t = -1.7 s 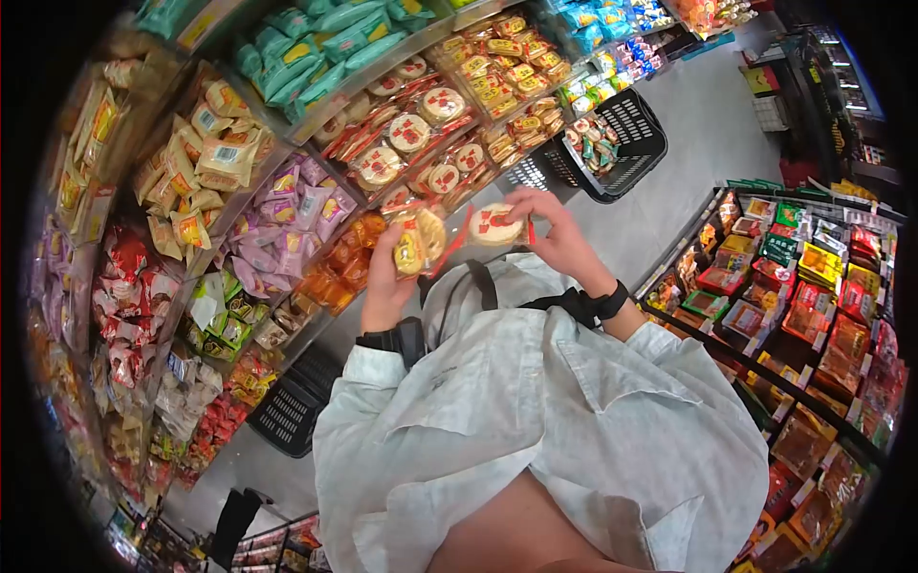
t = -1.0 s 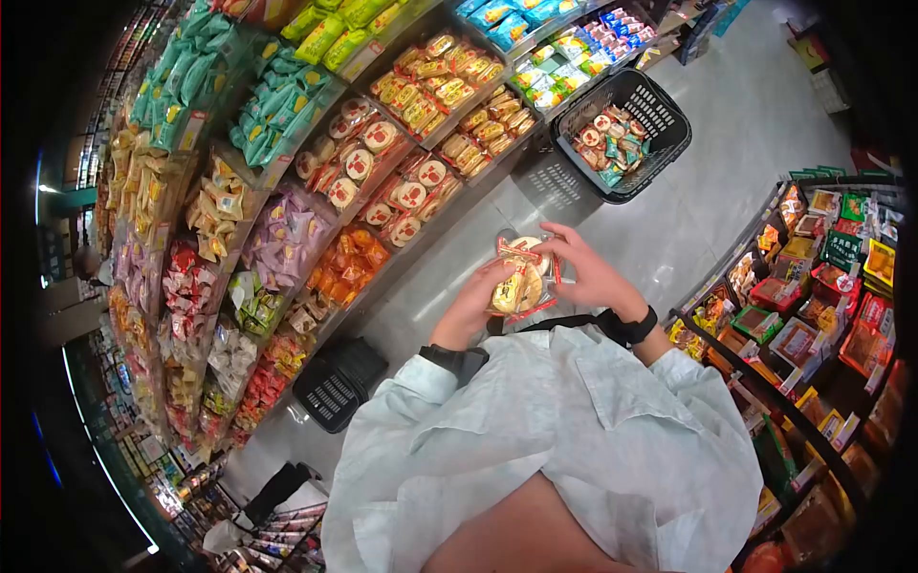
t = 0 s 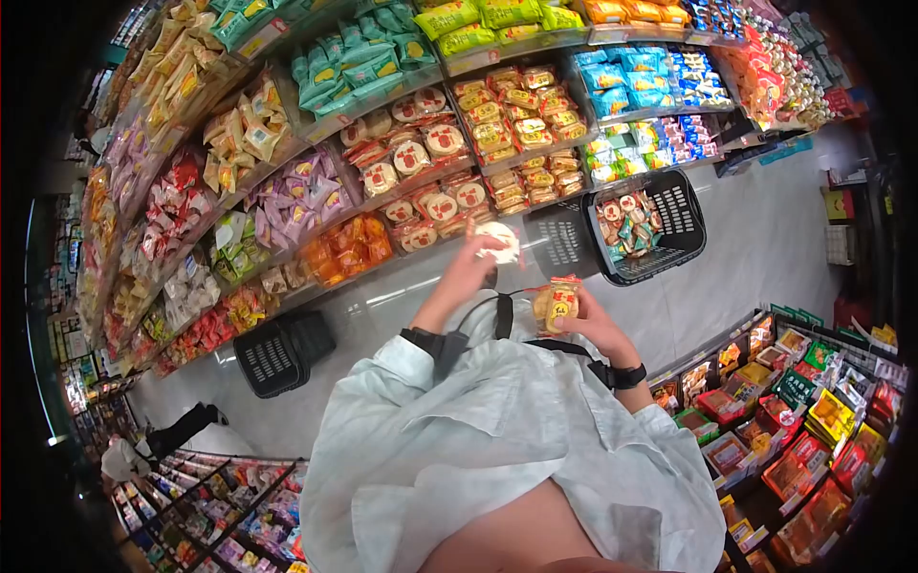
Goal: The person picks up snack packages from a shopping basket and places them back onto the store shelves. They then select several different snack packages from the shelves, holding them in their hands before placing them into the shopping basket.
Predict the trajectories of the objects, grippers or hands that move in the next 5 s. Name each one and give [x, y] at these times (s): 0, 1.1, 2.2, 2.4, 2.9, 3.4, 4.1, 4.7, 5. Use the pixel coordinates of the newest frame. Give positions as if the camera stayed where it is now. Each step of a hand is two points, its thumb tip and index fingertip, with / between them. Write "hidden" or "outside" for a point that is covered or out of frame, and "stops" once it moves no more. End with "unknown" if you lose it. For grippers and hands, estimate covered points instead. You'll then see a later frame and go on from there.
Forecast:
small yellow snack packet: [562, 307] [561, 291] [641, 351] [641, 354] [642, 316] [605, 258] [592, 237] [599, 272] [601, 274]
round rice cracker packet: [498, 242] [398, 126] hidden hidden hidden hidden hidden hidden hidden
round rice cracker packet: [545, 305] [549, 282] [627, 347] [615, 330] [496, 225] [406, 133] [399, 126] hidden hidden
left hand: [493, 260]/[502, 252] [402, 137]/[399, 115] [623, 350]/[628, 329] [602, 340]/[610, 323] [478, 244]/[481, 228] [407, 143]/[397, 142] [391, 115]/[381, 112] [398, 108]/[388, 107] [439, 103]/[424, 94]
right hand: [556, 322]/[554, 283] [547, 292]/[566, 279] [631, 363]/[633, 339] [631, 363]/[631, 344] [635, 323]/[634, 310] [596, 265]/[599, 255] [581, 241]/[584, 236] [589, 277]/[592, 272] [590, 278]/[592, 275]

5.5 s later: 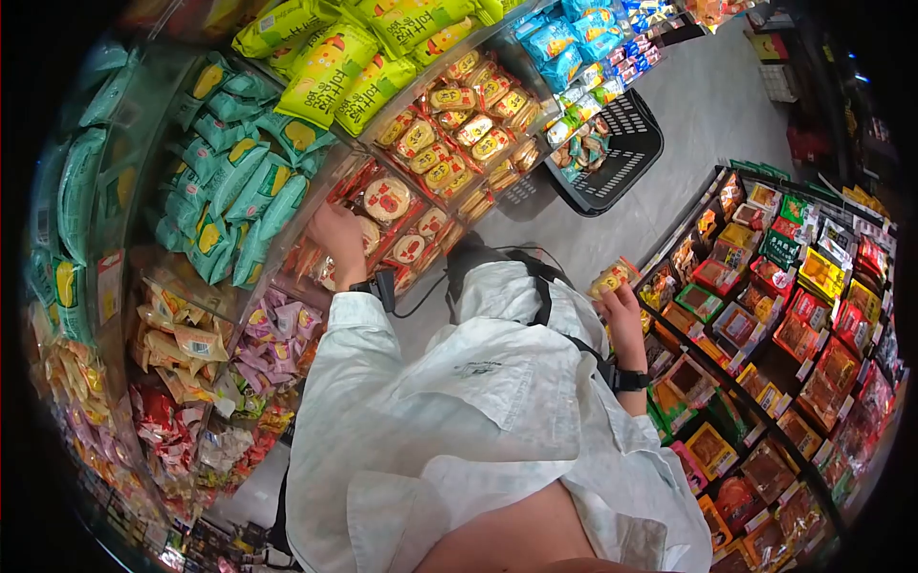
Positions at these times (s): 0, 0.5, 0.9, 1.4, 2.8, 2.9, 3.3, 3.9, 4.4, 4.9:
small yellow snack packet: [612, 279] [553, 200] [477, 154] [487, 151] hidden hidden hidden hidden hidden hidden
left hand: [330, 201]/[322, 185] [320, 261]/[317, 246] [380, 375]/[377, 368] [381, 373]/[378, 366] [637, 312]/[637, 307] [645, 317]/[644, 310] [660, 299]/[658, 289] [621, 184]/[614, 180] [599, 220]/[572, 229] [594, 209]/[580, 208]
right hand: [603, 288]/[602, 275] [564, 213]/[560, 198] [493, 156]/[479, 137] [493, 147]/[485, 139] [631, 341]/[628, 344] [636, 340]/[634, 342] [634, 325]/[628, 328] [693, 257]/[691, 258] [653, 175]/[653, 180] [588, 140]/[580, 125]

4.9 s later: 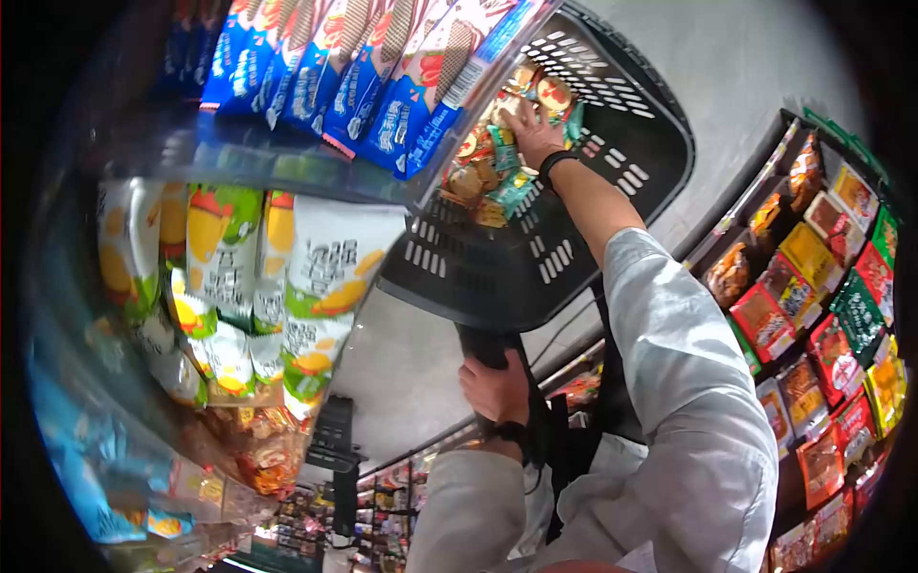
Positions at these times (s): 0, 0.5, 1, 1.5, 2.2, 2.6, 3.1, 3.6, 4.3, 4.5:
round rice cracker packet: hidden hidden hidden hidden hidden hidden [553, 104] [546, 106] outside outside
left hand: [506, 351]/[475, 358] [502, 351]/[469, 356] [498, 350]/[466, 354] [494, 347]/[463, 350] [492, 345]/[461, 348] [493, 344]/[461, 346] [492, 342]/[459, 344] [490, 343]/[457, 346] [367, 395]/[383, 377] [362, 540]/[356, 497]
right hand: [524, 139]/[503, 110] [524, 131]/[531, 108] [469, 163]/[465, 144] [456, 132]/[465, 125] [446, 157]/[466, 123] [455, 158]/[475, 131] [556, 91]/[562, 89] [555, 93]/[561, 100] outside/[641, 552] outside

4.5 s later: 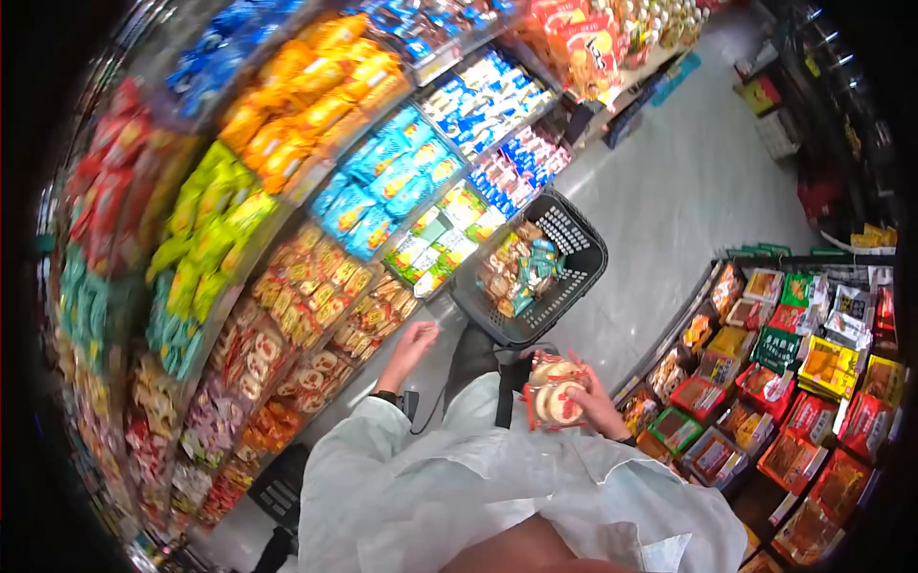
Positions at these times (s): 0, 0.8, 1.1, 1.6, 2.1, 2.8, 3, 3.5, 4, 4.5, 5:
round rice cracker packet: [564, 403] [528, 492] [497, 511] [402, 546] [330, 481] [250, 370] [257, 364] stops
round rice cracker packet: hidden [506, 507] [477, 525] [400, 549] [359, 526] [282, 469] [279, 462] [272, 478] [276, 491] [299, 488] [372, 458]
round rice cracker packet: hidden hidden hidden hidden hidden hidden hidden hidden hidden [287, 499] [340, 501]
left hand: [435, 329]/[434, 324] [506, 512]/[498, 484] [471, 535]/[467, 506] [384, 557]/[374, 534] [338, 532]/[327, 512] [260, 473]/[256, 457] [255, 465]/[252, 450] [250, 484]/[246, 467] [255, 495]/[253, 476] [269, 495]/[274, 483] [325, 503]/[328, 488]
right hand: [565, 388]/[568, 364] [527, 493]/[514, 488] [490, 520]/[482, 508] [380, 555]/[382, 544] [310, 489]/[311, 482] [236, 397]/[242, 374] [251, 398]/[253, 374] [250, 414]/[248, 396] [262, 505]/[261, 489] [291, 502]/[287, 491] [366, 469]/[362, 461]

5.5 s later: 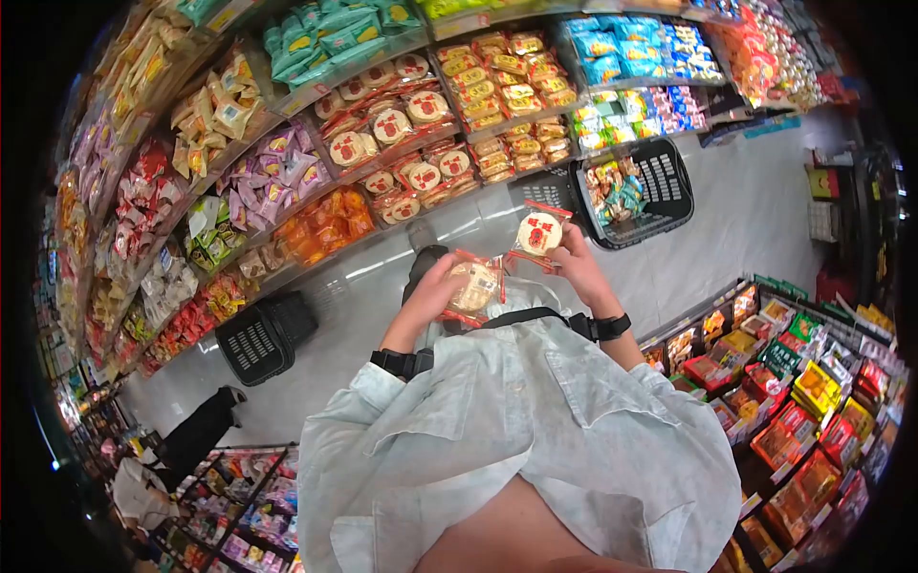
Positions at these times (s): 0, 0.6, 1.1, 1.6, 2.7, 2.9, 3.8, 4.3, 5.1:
round rice cracker packet: [539, 232] [401, 122] [424, 104] [424, 104] [424, 104] hidden hidden hidden hidden
round rice cracker packet: [475, 286] [398, 232] [375, 198] [433, 149] [417, 133] [424, 102] stops
round rice cracker packet: hidden hidden hidden [413, 158] [367, 206] [358, 224] [471, 217] [541, 201] [498, 176]
round rice cracker packet: hidden hidden hidden hidden hidden hidden hidden [522, 206] [384, 154]
left hand: [466, 277]/[475, 262] [366, 219]/[379, 201] [345, 181]/[353, 168] [407, 138]/[403, 137] [365, 193]/[367, 187] [354, 211]/[357, 202] [474, 220]/[441, 191] [534, 217]/[514, 187] [383, 166]/[381, 166]
right hand: [550, 246]/[551, 228] [411, 132]/[427, 114] [414, 134]/[416, 128] [443, 131]/[433, 118] [408, 130]/[413, 112] [425, 114]/[443, 105] [488, 229]/[484, 212] [556, 207]/[545, 202] [513, 178]/[502, 180]

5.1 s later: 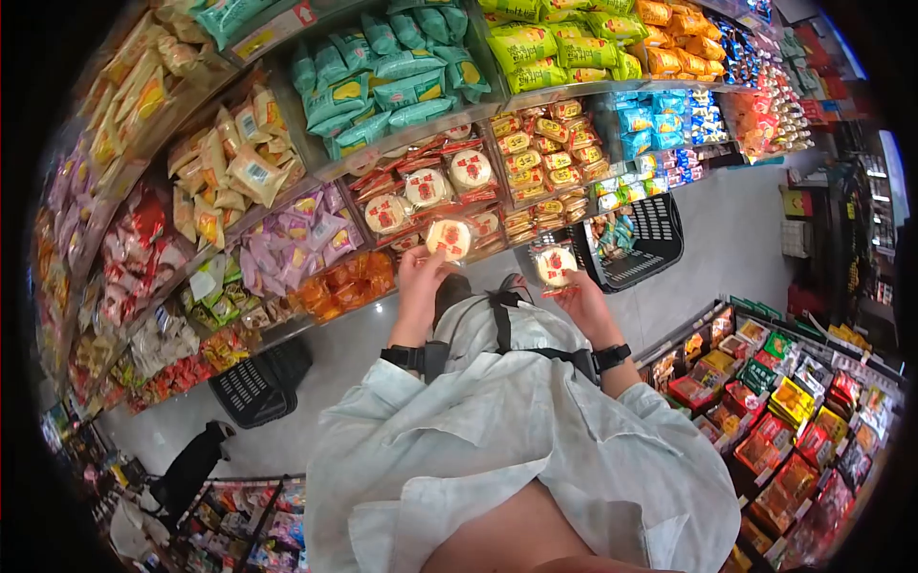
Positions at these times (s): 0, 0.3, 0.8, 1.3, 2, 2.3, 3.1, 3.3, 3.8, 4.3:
round rice cracker packet: [555, 265] [573, 302] [599, 307] [646, 304] [657, 237] [634, 201] [604, 268] [581, 281] [492, 254] [385, 159]
round rice cracker packet: [448, 239] [458, 141] [466, 137] [486, 141] hidden hidden hidden hidden hidden hidden
left hand: [441, 248]/[434, 244] [451, 156]/[437, 148] [474, 155]/[457, 141] [480, 215]/[473, 206] [480, 166]/[470, 155] [507, 266]/[502, 259] [483, 386]/[487, 388] [432, 380]/[432, 375] [469, 413]/[463, 412] [452, 416]/[452, 414]
right hand: [570, 269]/[557, 269] [583, 309]/[573, 305] [610, 316]/[599, 311] [654, 308]/[645, 306] [665, 246]/[657, 242] [648, 208]/[642, 201] [615, 263]/[605, 251] [588, 270]/[577, 270] [504, 258]/[486, 243] [369, 165]/[374, 158]

